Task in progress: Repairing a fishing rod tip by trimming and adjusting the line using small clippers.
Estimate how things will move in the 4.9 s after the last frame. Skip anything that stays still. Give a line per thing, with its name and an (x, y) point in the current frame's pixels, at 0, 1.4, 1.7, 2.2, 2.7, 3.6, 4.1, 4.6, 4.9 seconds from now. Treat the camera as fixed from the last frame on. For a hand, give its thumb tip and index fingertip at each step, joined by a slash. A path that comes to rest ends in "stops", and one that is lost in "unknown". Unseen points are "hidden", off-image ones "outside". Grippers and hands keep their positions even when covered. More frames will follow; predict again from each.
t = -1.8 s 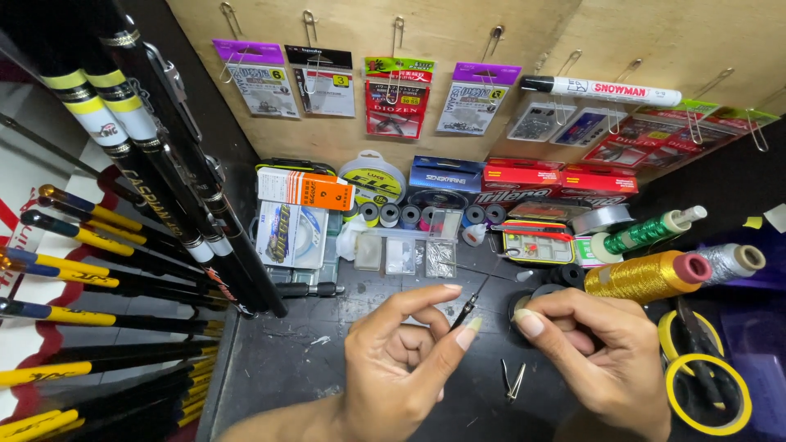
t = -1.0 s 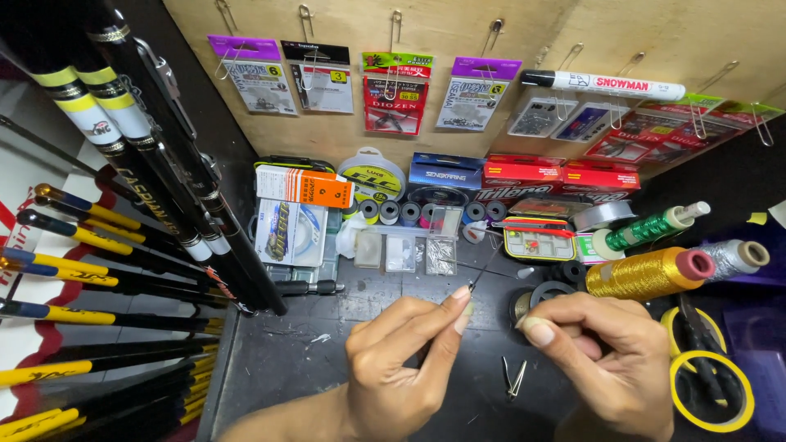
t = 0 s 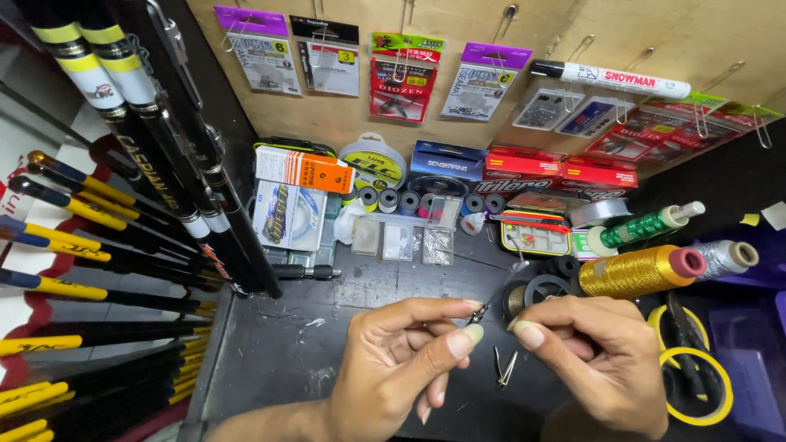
thin black fishing rod tip: (478, 316) (473, 416) (473, 423) (468, 425) (468, 403) (463, 402) (460, 398) (457, 401) (459, 412)
left hand: (464, 341)/(476, 308) outside/(467, 422) outside/(465, 418) outside/(455, 424) (452, 423)/(459, 414) (453, 434)/(463, 399) (448, 427)/(459, 395) (463, 441)/(444, 402) (458, 441)/(451, 414)
right hand: (521, 329)/(521, 338) (541, 427)/(535, 431) (537, 427)/(532, 432) (530, 430)/(528, 435) outside (524, 424)/(521, 429) stops

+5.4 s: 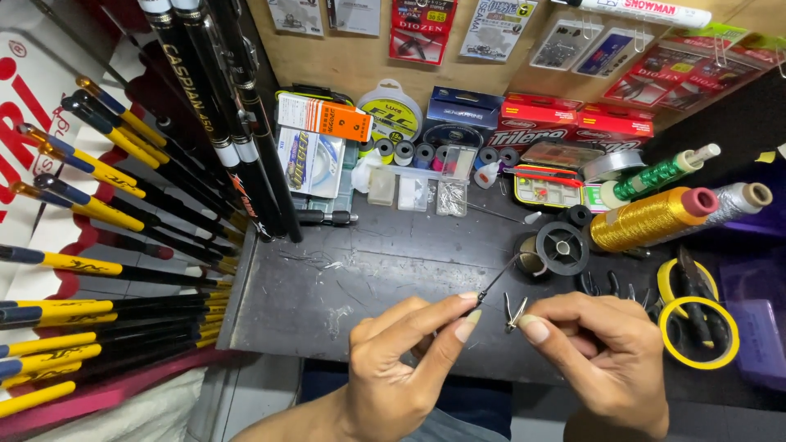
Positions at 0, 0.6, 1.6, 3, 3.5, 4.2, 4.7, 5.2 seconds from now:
thin black fishing rod tip: (478, 300) (481, 308) (477, 307) (432, 268) (409, 258) (392, 246) stops
left hand: (468, 324)/(470, 298) (465, 334)/(475, 305) (476, 334)/(479, 310) (452, 280)/(450, 281) (429, 268)/(427, 269) (411, 256)/(413, 255) (410, 253)/(405, 254) (410, 253)/(406, 253)
right hand: (527, 324)/(527, 334) (521, 328)/(519, 336) (518, 326)/(518, 333) (528, 270)/(525, 259) (479, 226)/(482, 204) (415, 222)/(424, 227) (423, 218)/(424, 222) (419, 217)/(422, 222)

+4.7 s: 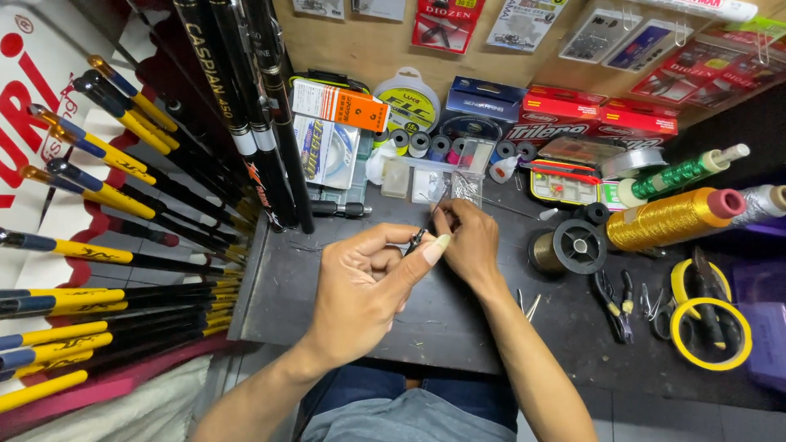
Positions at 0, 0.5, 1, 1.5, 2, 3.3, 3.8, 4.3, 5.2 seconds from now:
thin black fishing rod tip: (416, 239) (417, 239) (440, 253) (471, 271) (473, 274) (426, 249) (426, 246) (426, 245) (460, 263)
short piece of fishing line: hidden hidden hidden (501, 292) (495, 290) hidden hidden hidden (503, 226)
left hand: (437, 252)/(430, 252) (437, 251)/(431, 250) (461, 262)/(457, 263) (489, 282)/(479, 281) (491, 284)/(484, 282) (444, 259)/(440, 259) (442, 256)/(438, 256) (442, 256)/(436, 256) (481, 273)/(473, 275)
right hand: (438, 213)/(438, 216) (434, 211)/(437, 216) (476, 222)/(475, 228) (521, 309)/(526, 307) (509, 304)/(516, 298) (455, 208)/(456, 215) (435, 210)/(438, 215) (434, 210)/(437, 214) (517, 243)/(517, 243)

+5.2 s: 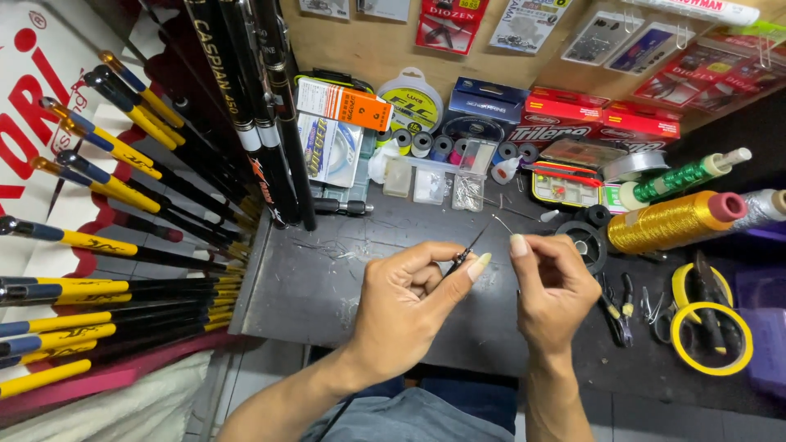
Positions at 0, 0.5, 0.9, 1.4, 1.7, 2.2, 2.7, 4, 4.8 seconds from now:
thin black fishing rod tip: (459, 259) (468, 266) (476, 269) (485, 272) (482, 272) (487, 282) (492, 281) (489, 277) (454, 251)
short piece of fishing line: (504, 225) (548, 268) (573, 282) (567, 290) (564, 294) (557, 302) hidden (556, 277) hidden
left hand: (479, 269)/(472, 270) (488, 276)/(481, 277) (496, 281)/(488, 284) (495, 284)/(490, 246) (490, 282)/(485, 242) (428, 262)/(476, 242) (422, 267)/(475, 249) (419, 260)/(473, 247) (394, 230)/(451, 241)
right hand: (517, 241)/(517, 242) (564, 283)/(559, 290) (587, 295)/(578, 301) (641, 319)/(643, 321) outside (582, 318)/(587, 314) (530, 312)/(538, 306) (572, 295)/(572, 288) (444, 222)/(451, 235)

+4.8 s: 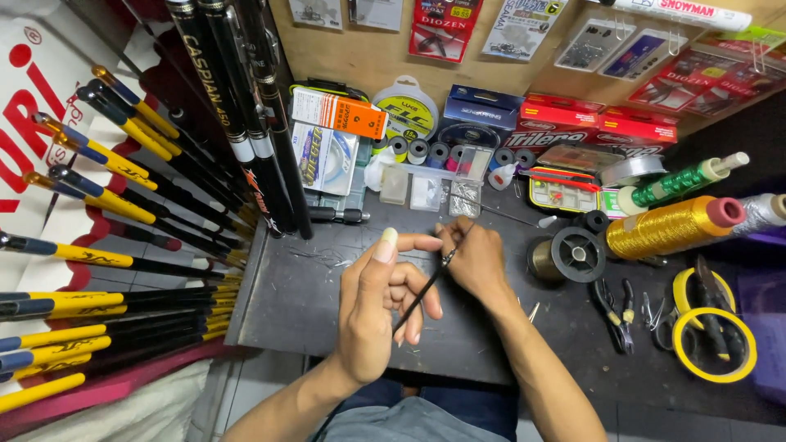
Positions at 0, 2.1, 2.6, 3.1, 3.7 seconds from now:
thin black fishing rod tip: (445, 262) (452, 269) (456, 270) (449, 275) (455, 283)
left hand: (383, 241)/(442, 250) (425, 254)/(457, 254) (465, 283)/(460, 258) (469, 288)/(470, 284) (478, 307)/(480, 307)
right hand: (440, 229)/(447, 242) (770, 299)/(762, 303) unknown

